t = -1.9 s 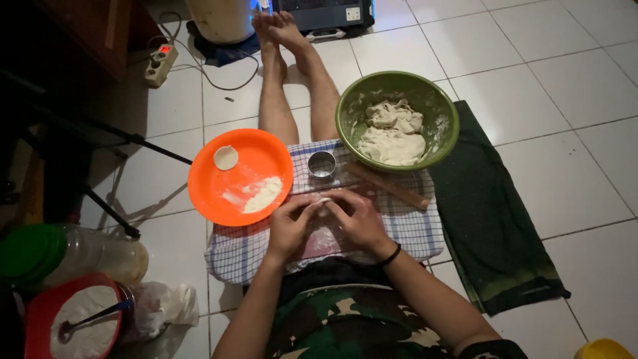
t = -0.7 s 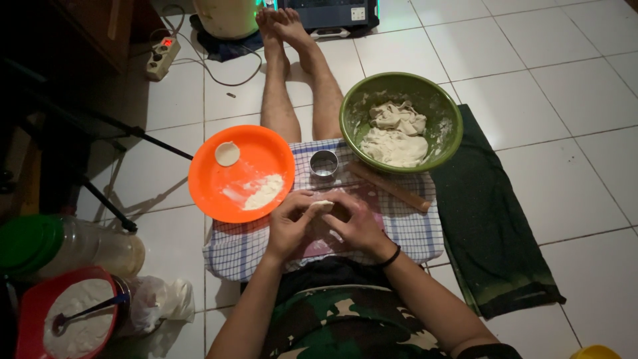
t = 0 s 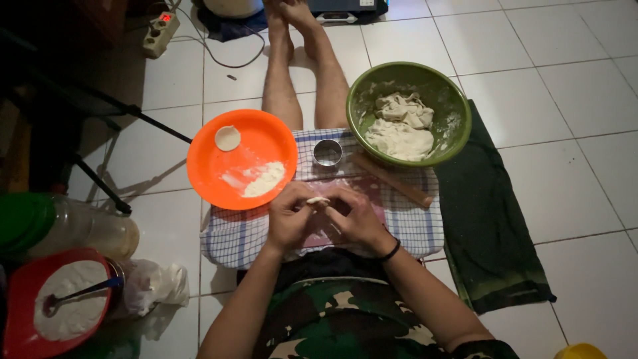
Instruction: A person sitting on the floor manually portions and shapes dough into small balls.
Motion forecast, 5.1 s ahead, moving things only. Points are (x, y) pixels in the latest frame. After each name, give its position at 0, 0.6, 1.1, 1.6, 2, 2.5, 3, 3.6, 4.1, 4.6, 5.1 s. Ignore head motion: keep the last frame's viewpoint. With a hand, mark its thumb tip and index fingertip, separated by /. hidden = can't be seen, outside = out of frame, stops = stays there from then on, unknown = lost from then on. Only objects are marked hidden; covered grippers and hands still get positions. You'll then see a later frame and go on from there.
left hand: (324, 199)/(321, 202) (323, 201)/(320, 197) (318, 196)/(318, 197) (320, 198)/(321, 195) (323, 204)/(319, 190) (321, 201)/(317, 198) (318, 196)/(315, 191) (319, 197)/(314, 197) (323, 203)/(322, 196) (318, 199)/(316, 199) (334, 214)/(327, 199)

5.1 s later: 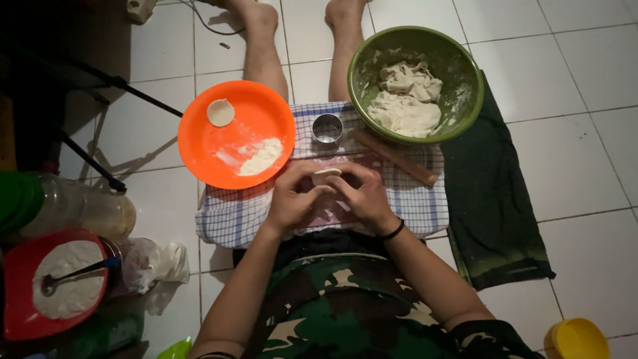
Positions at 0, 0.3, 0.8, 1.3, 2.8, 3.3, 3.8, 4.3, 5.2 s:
left hand: (333, 188)/(326, 172) (325, 182)/(323, 167) (330, 187)/(318, 155) (312, 176)/(314, 171) (315, 172)/(308, 159) (316, 172)/(313, 171) (320, 177)/(316, 162) (323, 179)/(323, 172) (325, 182)/(320, 165)

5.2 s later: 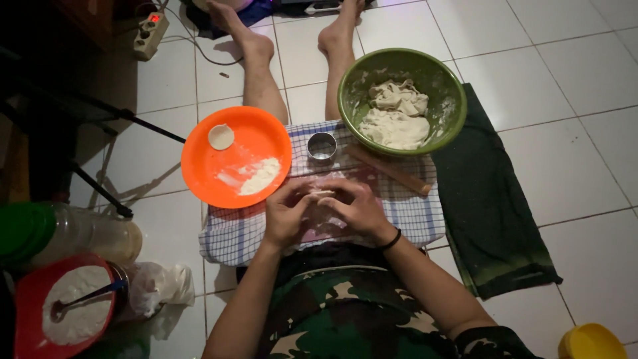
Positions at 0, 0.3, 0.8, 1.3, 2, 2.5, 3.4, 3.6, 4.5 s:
right hand: (317, 203)/(317, 188) (322, 190)/(322, 184) (318, 197)/(316, 187) (323, 187)/(322, 187) (322, 198)/(318, 188) (324, 188)/(323, 185) stops

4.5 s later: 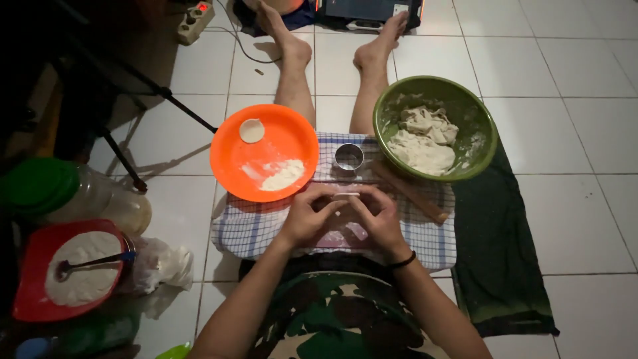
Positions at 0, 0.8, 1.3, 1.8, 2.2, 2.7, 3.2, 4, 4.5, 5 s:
left hand: (347, 206)/(341, 196) (346, 207)/(342, 196) (341, 200)/(340, 195) (336, 197)/(336, 192) (343, 206)/(340, 191) (339, 200)/(336, 192) (340, 205)/(334, 184) (343, 206)/(339, 188) (345, 204)/(340, 189) (340, 200)/(339, 191)

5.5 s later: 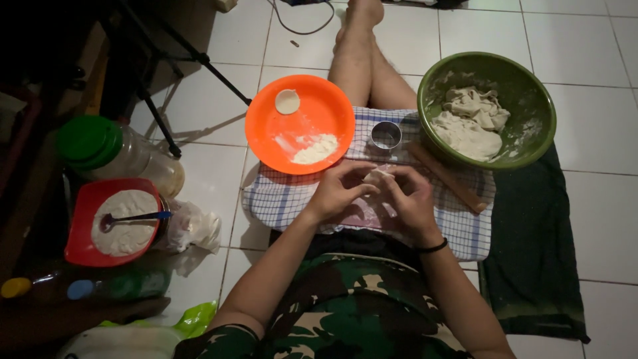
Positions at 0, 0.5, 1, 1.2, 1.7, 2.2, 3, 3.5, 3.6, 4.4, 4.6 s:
small white dough piece: (377, 178) (376, 181) (373, 177) (374, 180) (373, 177) (373, 173) (376, 176) (377, 177) (375, 176) (364, 169) (370, 174)
left hand: (375, 190)/(374, 162) (372, 184)/(373, 174) (372, 185)/(369, 160) (368, 180)/(365, 169) (374, 188)/(372, 160) (364, 174)/(363, 161) (367, 174)/(366, 163) (370, 176)/(365, 164) (367, 173)/(360, 161) (361, 173)/(351, 150) (370, 178)/(359, 153)

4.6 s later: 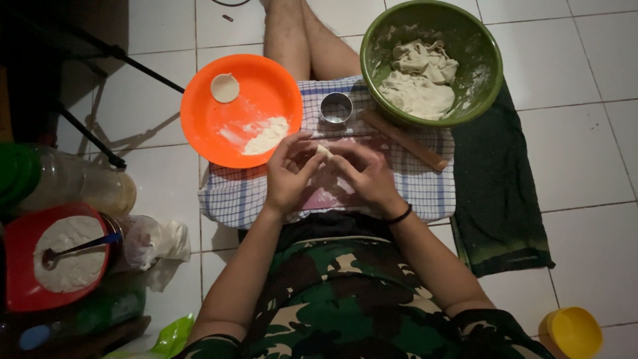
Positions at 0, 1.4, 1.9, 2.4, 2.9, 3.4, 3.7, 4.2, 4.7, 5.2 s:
small white dough piece: (325, 153) (331, 170) (330, 157) stops
left hand: (326, 157)/(310, 132) (331, 173)/(331, 166) (330, 159)/(329, 145) (332, 164)/(332, 153) (329, 163)/(327, 151) (328, 163)/(328, 154) (332, 165)/(329, 155) (327, 162)/(324, 152) (335, 168)/(331, 152) (331, 167)/(326, 154)
right hand: (331, 162)/(327, 149) (332, 174)/(332, 163) (331, 172)/(328, 148) (328, 167)/(330, 154) (330, 167)/(336, 129) (329, 166)/(334, 164) (331, 165)/(333, 165) (333, 161)/(334, 149) (332, 164)/(333, 157) (327, 168)/(331, 154)

